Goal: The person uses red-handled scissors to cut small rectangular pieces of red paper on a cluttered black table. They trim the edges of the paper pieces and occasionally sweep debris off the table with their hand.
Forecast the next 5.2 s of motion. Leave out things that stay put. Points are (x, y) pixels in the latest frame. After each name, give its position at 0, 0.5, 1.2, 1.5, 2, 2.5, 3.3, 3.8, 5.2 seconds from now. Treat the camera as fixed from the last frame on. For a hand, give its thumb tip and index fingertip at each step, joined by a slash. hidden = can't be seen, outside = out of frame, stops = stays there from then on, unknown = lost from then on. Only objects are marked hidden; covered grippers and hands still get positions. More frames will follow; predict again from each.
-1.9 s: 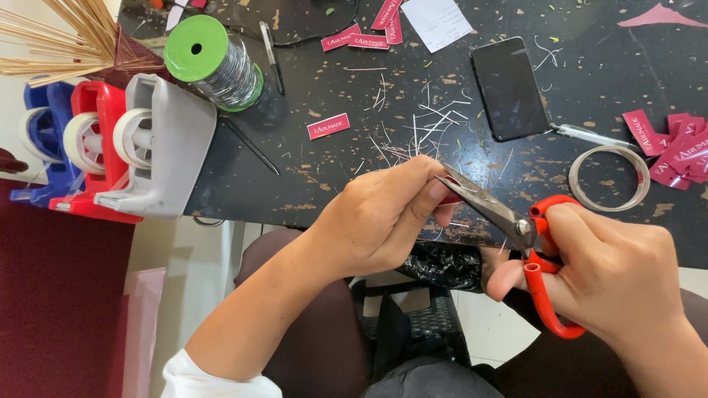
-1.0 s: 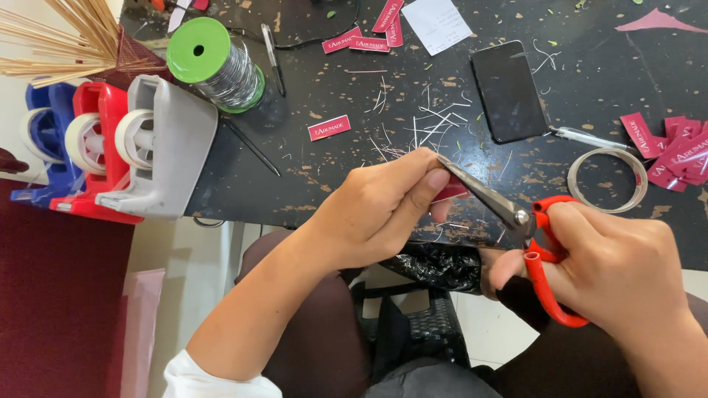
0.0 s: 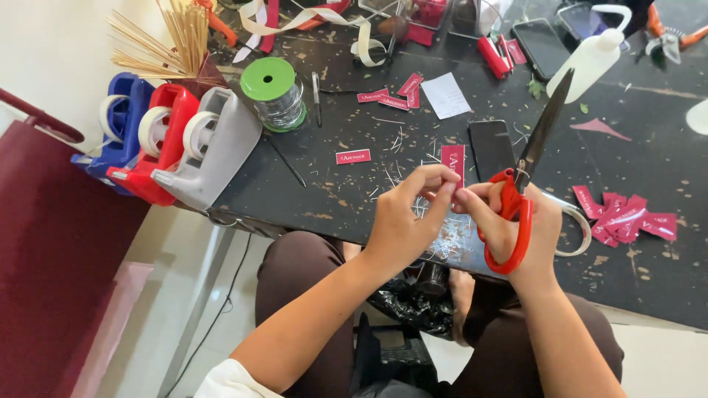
red-handled scissors: (521, 177) (490, 218) (483, 243) (485, 242) (486, 244) (489, 245) (491, 239) (479, 243) (479, 236)
red Arumade paper label: (452, 168) (437, 170) (430, 171) (434, 174) (432, 174) (432, 175) (440, 171) (429, 170) (438, 183)
left hand: (452, 186)/(457, 179) (451, 197)/(447, 176) (444, 201)/(437, 184) (450, 207)/(442, 187) (445, 210)/(437, 190) (449, 209)/(441, 189) (449, 203)/(443, 182) (436, 183)/(432, 170) (444, 196)/(436, 174)
right hand: (458, 191)/(489, 215) (461, 258)/(490, 235) (445, 273)/(509, 263) (444, 269)/(512, 264) (447, 273)/(512, 264) (446, 265)/(519, 270) (462, 263)/(526, 269) (476, 257)/(495, 273) (466, 261)/(490, 271)

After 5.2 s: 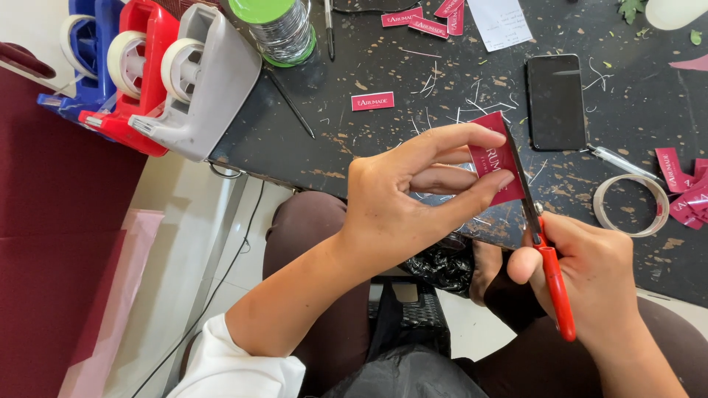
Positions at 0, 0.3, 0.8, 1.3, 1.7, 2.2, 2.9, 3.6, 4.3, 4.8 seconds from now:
red-handled scissors: (535, 224) (533, 222) (532, 222) (528, 217) (556, 180) (645, 144) (526, 217) stops
red Arumade paper label: (496, 158) (493, 157) (500, 171) (500, 168) (475, 143) (511, 183) (491, 114) (490, 126) (491, 127) (486, 123)
left hand: (503, 178)/(494, 145) (504, 178)/(494, 143) (509, 195)/(505, 162) (509, 190)/(503, 158) (487, 156)/(477, 84) (500, 194)/(501, 185) (501, 162)/(483, 102) (488, 183)/(464, 121) stops
right hand: (516, 260)/(543, 267) (514, 261)/(557, 265) (520, 261)/(530, 261) (510, 252)/(528, 262) (519, 190)/(503, 222) (538, 155)/(568, 202) (496, 244)/(537, 244) (478, 267)/(541, 236) (481, 269)/(549, 248) (469, 259)/(558, 257)

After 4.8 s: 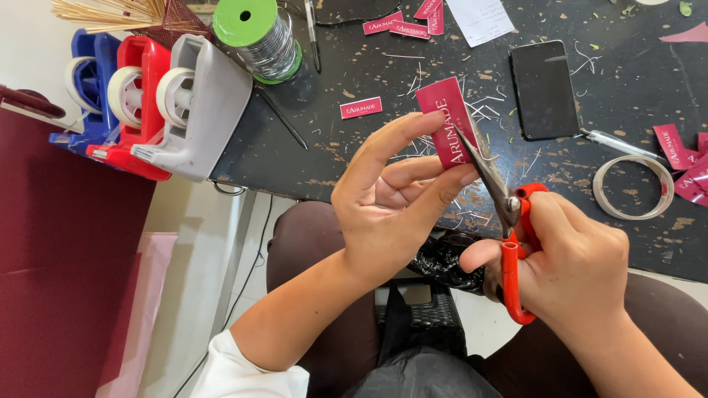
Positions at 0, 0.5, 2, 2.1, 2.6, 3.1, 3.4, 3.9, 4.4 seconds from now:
red-handled scissors: (510, 211) (516, 208) (513, 212) (513, 210) (510, 209) (508, 203) (507, 205) (509, 204) (510, 196)
red Arumade paper label: (449, 124) (453, 125) (454, 147) (453, 145) (451, 145) (449, 142) (460, 151) (468, 156) (480, 162)
left hand: (463, 181)/(433, 124) (454, 156)/(440, 118) (461, 172)/(447, 144) (462, 171)/(446, 139) (460, 172)/(444, 142) (463, 169)/(441, 141) (471, 175)/(454, 148) (476, 181)/(468, 149) (492, 190)/(479, 153)
right hand: (459, 258)/(549, 249) (469, 254)/(560, 243) (468, 242)/(533, 227) (464, 247)/(544, 233) (460, 259)/(552, 245) (460, 230)/(559, 249) (464, 244)/(536, 227) (477, 257)/(533, 239) (469, 235)/(525, 230)

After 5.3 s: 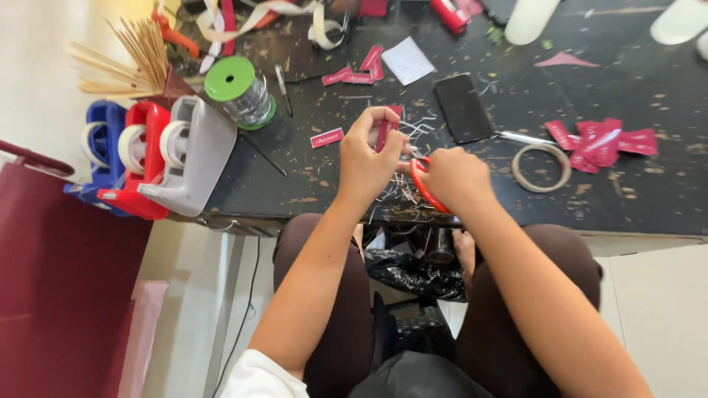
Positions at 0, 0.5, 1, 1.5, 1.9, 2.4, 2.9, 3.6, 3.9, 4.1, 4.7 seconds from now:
red-handled scissors: (416, 168) (440, 174) (430, 171) (414, 164) (408, 173) (418, 172) (416, 155) (442, 136) (463, 121) (443, 155) (423, 173)
red Arumade paper label: (387, 128) (428, 275) (343, 329) (356, 319) (407, 246) (505, 180) (573, 135) (573, 135) (573, 135) (573, 135) hidden
red Arumade paper label: (326, 138) (326, 138) (326, 138) (326, 138) (326, 138) (326, 138) (326, 138) (337, 140) (385, 100) (376, 123) (370, 137)
left hand: (395, 135)/(399, 124) (461, 291)/(467, 284) (367, 350)/(366, 339) (368, 331)/(374, 317) (399, 273)/(402, 231) (587, 110)/(559, 105) (346, 186)/(348, 179) (338, 140)/(332, 140) (385, 100)/(394, 114) (381, 120)/(389, 123) (378, 137)/(382, 131)
right hand: (408, 173)/(437, 180) (433, 185)/(458, 186) (405, 175)/(452, 190) (390, 164)/(437, 183) (396, 184)/(427, 180) (417, 186)/(444, 188) (409, 167)/(435, 180) (427, 138)/(449, 163) (440, 136)/(467, 146) (420, 166)/(452, 165) (394, 201)/(438, 180)

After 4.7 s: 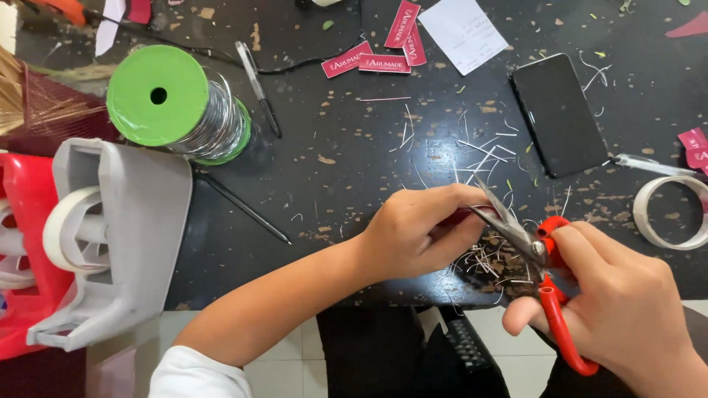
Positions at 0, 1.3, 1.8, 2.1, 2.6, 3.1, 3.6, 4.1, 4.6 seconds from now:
red-handled scissors: (537, 256) (537, 268) (540, 267) (539, 267) (535, 271) (540, 270) (542, 266) (603, 219) (603, 225)
red Arumade paper label: (459, 214) (462, 233) (469, 233) (472, 232) (473, 233) (474, 235) (478, 231) (488, 215) (493, 239)
left hand: (475, 216)/(486, 208) (469, 232)/(480, 228) (469, 235)/(487, 223) (467, 230)/(479, 230) (464, 230)/(473, 235) (469, 226)/(476, 231) (471, 225)/(491, 235) (484, 198)/(517, 180) (501, 235)/(517, 229)
right hand: (494, 309)/(562, 266) (494, 334)/(581, 288) (495, 334)/(587, 289) (492, 333)/(588, 289) (492, 320)/(588, 296) (495, 318)/(595, 298) (498, 315)/(611, 305) (533, 237)/(523, 255) (537, 256)/(575, 281)

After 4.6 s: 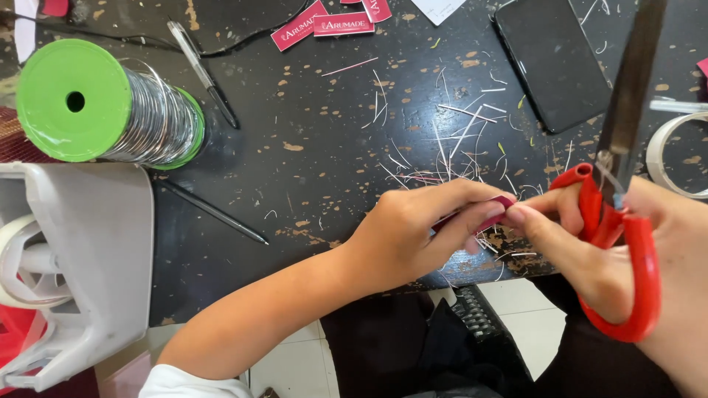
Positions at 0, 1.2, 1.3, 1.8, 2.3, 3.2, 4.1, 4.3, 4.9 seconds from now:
red-handled scissors: (610, 186) (544, 233) (543, 233) (544, 239) (561, 198) (572, 207) (536, 228) (536, 229) (541, 233)
red Arumade paper label: (482, 216) (453, 206) (454, 207) (455, 211) (458, 194) (459, 184) (452, 199) (452, 200) (460, 199)
left hand: (488, 214)/(506, 205) (460, 211)/(474, 202) (460, 212)/(475, 206) (461, 211)/(478, 208) (457, 177)/(490, 149) (464, 187)/(474, 186) (458, 203)/(470, 194) (459, 206)/(469, 196) (450, 203)/(471, 202)
right hand: (535, 228)/(580, 252) (497, 304)/(584, 255) (497, 304)/(585, 259) (496, 297)/(607, 267) (522, 238)/(501, 232) (571, 271)/(543, 222) (486, 294)/(577, 251) (484, 280)/(583, 254) (491, 273)/(615, 264)

